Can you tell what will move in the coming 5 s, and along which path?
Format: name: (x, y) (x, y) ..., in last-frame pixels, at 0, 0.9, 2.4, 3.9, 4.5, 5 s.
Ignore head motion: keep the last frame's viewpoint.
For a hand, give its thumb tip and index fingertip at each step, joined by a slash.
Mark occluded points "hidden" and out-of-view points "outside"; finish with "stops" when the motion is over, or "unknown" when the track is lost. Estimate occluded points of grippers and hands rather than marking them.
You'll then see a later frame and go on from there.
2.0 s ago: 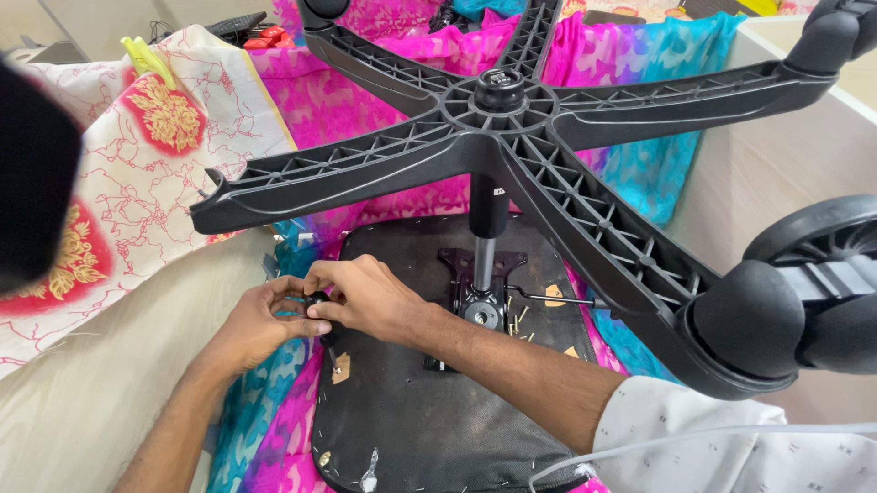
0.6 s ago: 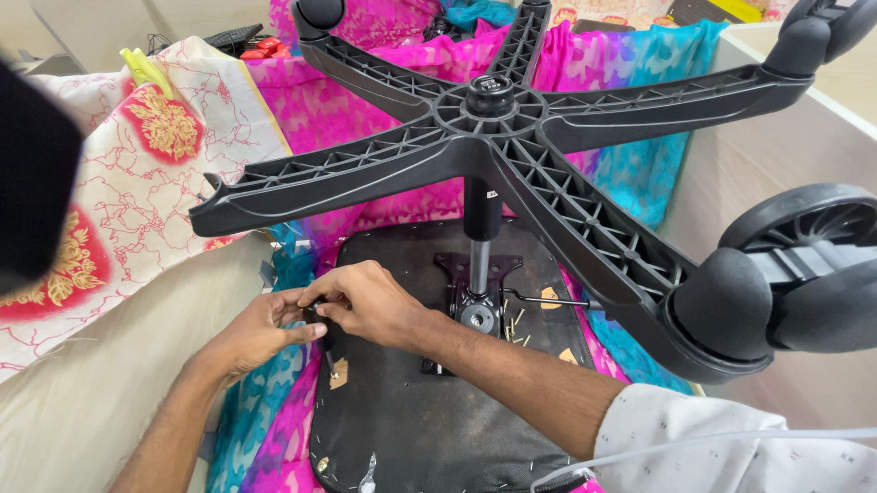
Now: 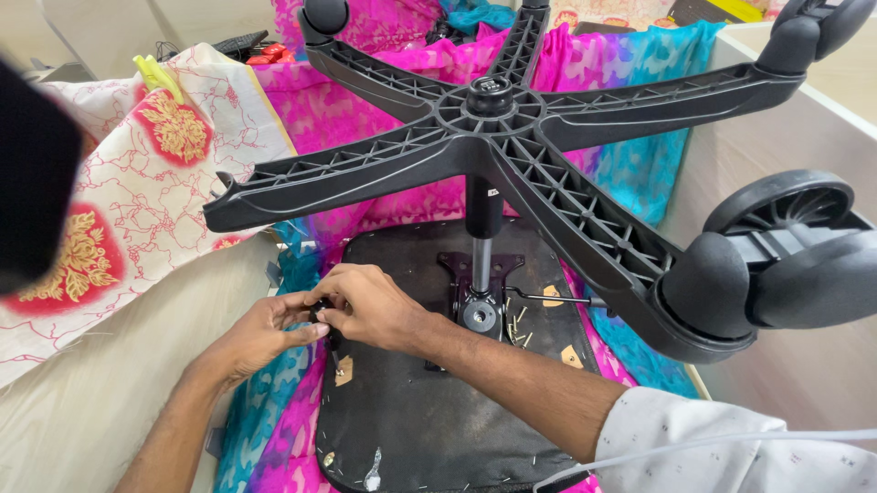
right hand: (318, 317)/(310, 301) (315, 320)/(308, 298) (300, 328)/(294, 304) (309, 314)/(300, 290) (308, 321)/(291, 293) (312, 318)/(303, 294)

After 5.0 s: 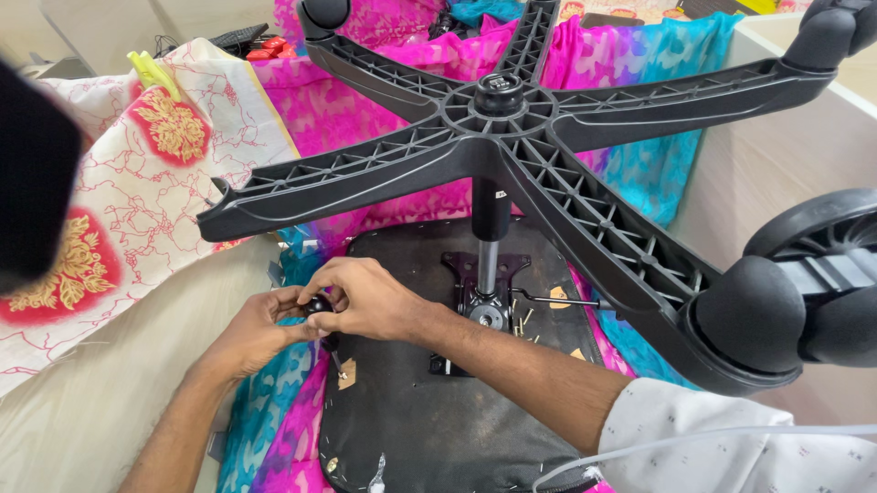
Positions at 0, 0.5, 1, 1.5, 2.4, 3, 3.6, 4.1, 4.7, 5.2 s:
left hand: (328, 333)/(325, 300) (320, 335)/(320, 298) (327, 338)/(323, 310) (338, 349)/(333, 308) (323, 312)/(332, 296) (326, 330)/(320, 298) (330, 332)/(328, 301) (323, 327)/(331, 278) (327, 325)/(323, 305) (330, 335)/(319, 279)
right hand: (314, 323)/(305, 298) (313, 313)/(302, 294) (316, 308)/(298, 301) (309, 326)/(298, 299) (325, 304)/(302, 298) (317, 304)/(305, 289) (303, 314)/(297, 295) (318, 305)/(309, 296) (322, 305)/(303, 296) (315, 320)/(304, 294)

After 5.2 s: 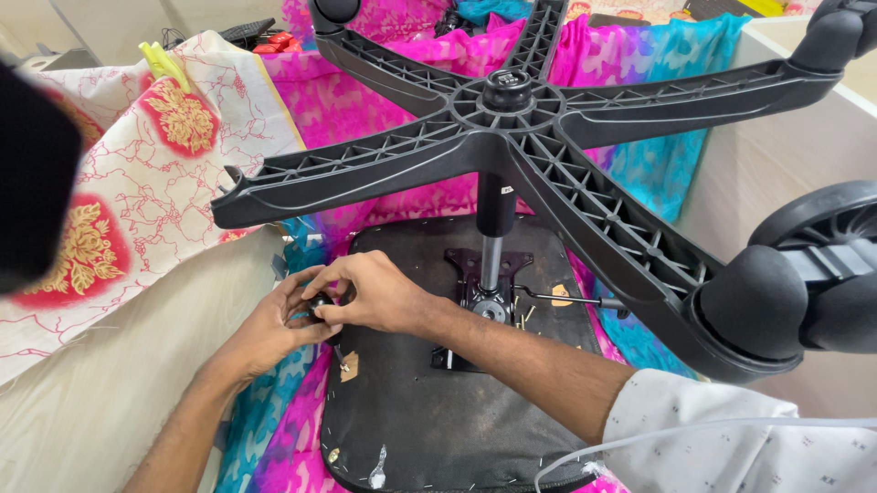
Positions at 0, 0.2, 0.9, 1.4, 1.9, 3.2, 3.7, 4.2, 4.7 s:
left hand: (334, 331)/(324, 275) (330, 325)/(328, 273) (325, 318)/(324, 296) (329, 318)/(334, 289) (328, 321)/(321, 294) (329, 316)/(328, 292) (335, 321)/(327, 292) (339, 327)/(328, 293) (323, 308)/(326, 290)
right hand: (320, 315)/(310, 290) (325, 311)/(306, 291) (320, 311)/(308, 290) (324, 302)/(305, 293) (309, 311)/(303, 292) (318, 302)/(305, 287) (318, 305)/(315, 285) (322, 313)/(318, 285) (336, 290)/(311, 283)

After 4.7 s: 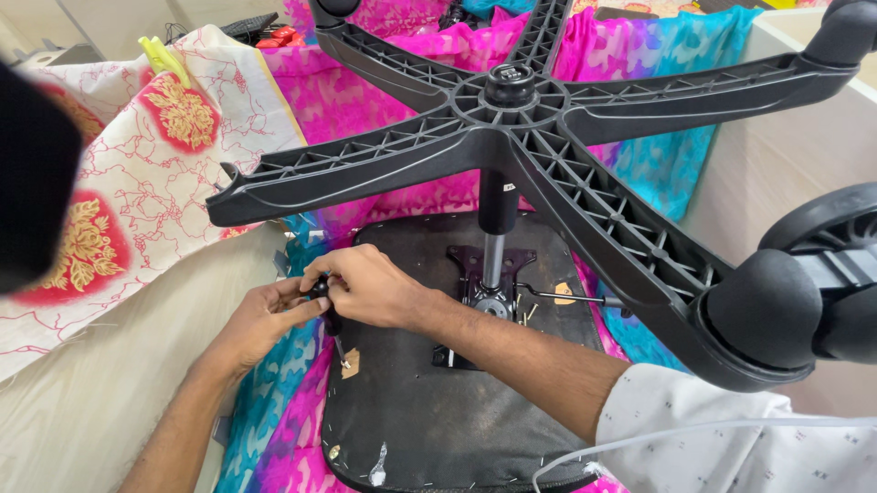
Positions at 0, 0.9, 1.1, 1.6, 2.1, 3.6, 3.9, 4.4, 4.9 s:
left hand: (322, 307)/(325, 289) (338, 321)/(332, 285) (337, 315)/(337, 288) (343, 319)/(340, 289) (335, 313)/(339, 303) (348, 329)/(336, 296) (335, 326)/(338, 286) (345, 330)/(340, 292) (348, 326)/(330, 271)
right hand: (335, 289)/(310, 282) (318, 305)/(315, 279) (328, 292)/(310, 284) (312, 305)/(309, 278) (316, 302)/(324, 277) (322, 309)/(310, 285) (334, 308)/(312, 284) (334, 301)/(306, 284) (322, 302)/(302, 272)

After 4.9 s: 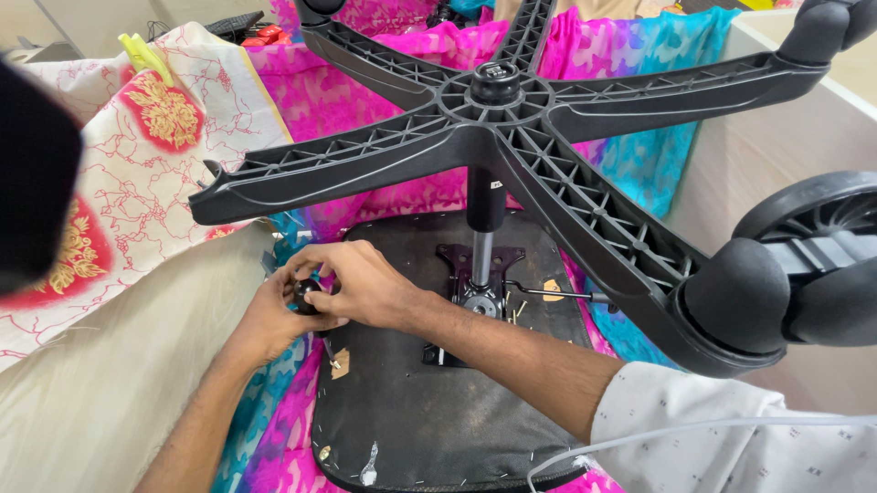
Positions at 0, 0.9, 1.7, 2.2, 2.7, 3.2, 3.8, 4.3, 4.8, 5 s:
black-handled screwdriver: (321, 325) (326, 328) (321, 328) (330, 340) (358, 319) (398, 304) (441, 293) (417, 278) (358, 260) (339, 263)
brass screw: (336, 364) (339, 365) (339, 364) (347, 360) (347, 360) (383, 349) (417, 338) stops
left hand: (338, 323)/(320, 268) (337, 318)/(337, 296) (324, 323)/(328, 293) (340, 337)/(318, 292) (319, 361)/(330, 331) (350, 364)/(352, 357) (409, 341)/(407, 328) (406, 312)/(397, 278) (368, 263)/(355, 235) (346, 257)/(333, 234)
right hand: (312, 298)/(291, 268) (315, 307)/(305, 287) (313, 317)/(286, 292) (310, 318)/(303, 291) (348, 301)/(346, 277) (387, 281)/(379, 255) (436, 285)/(441, 264) (411, 279)/(403, 256) (390, 258)/(369, 222) (396, 249)/(377, 216)

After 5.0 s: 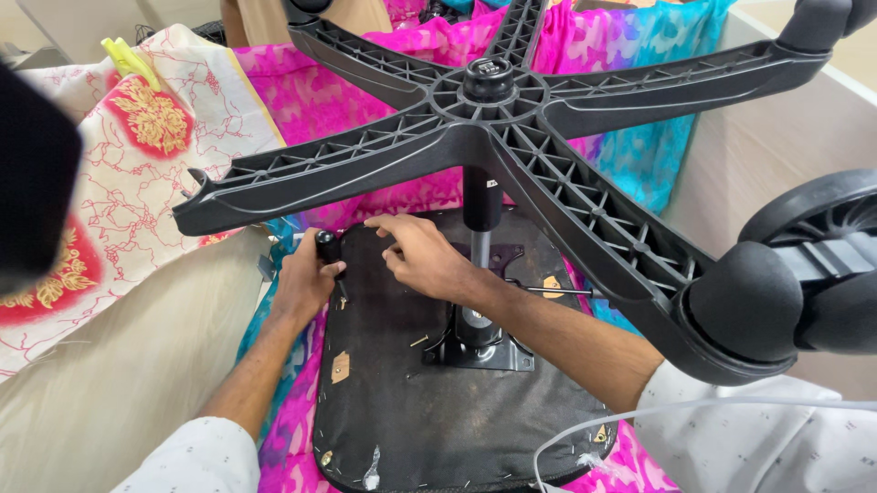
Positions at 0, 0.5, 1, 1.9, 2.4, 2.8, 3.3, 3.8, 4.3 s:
left hand: (341, 262)/(327, 239) (337, 264)/(328, 243) (340, 262)/(331, 241) (340, 265)/(332, 245) (342, 266)/(336, 249) (350, 257)/(339, 247) (349, 258)/(345, 245) (350, 258)/(343, 246) (354, 255)/(337, 245)
right hand: (390, 253)/(370, 220) (355, 269)/(330, 227) (356, 282)/(326, 240) (367, 278)/(333, 239) (369, 286)/(337, 242) (371, 285)/(339, 243) (370, 284)/(339, 237) (368, 285)/(338, 238) (360, 275)/(331, 238)

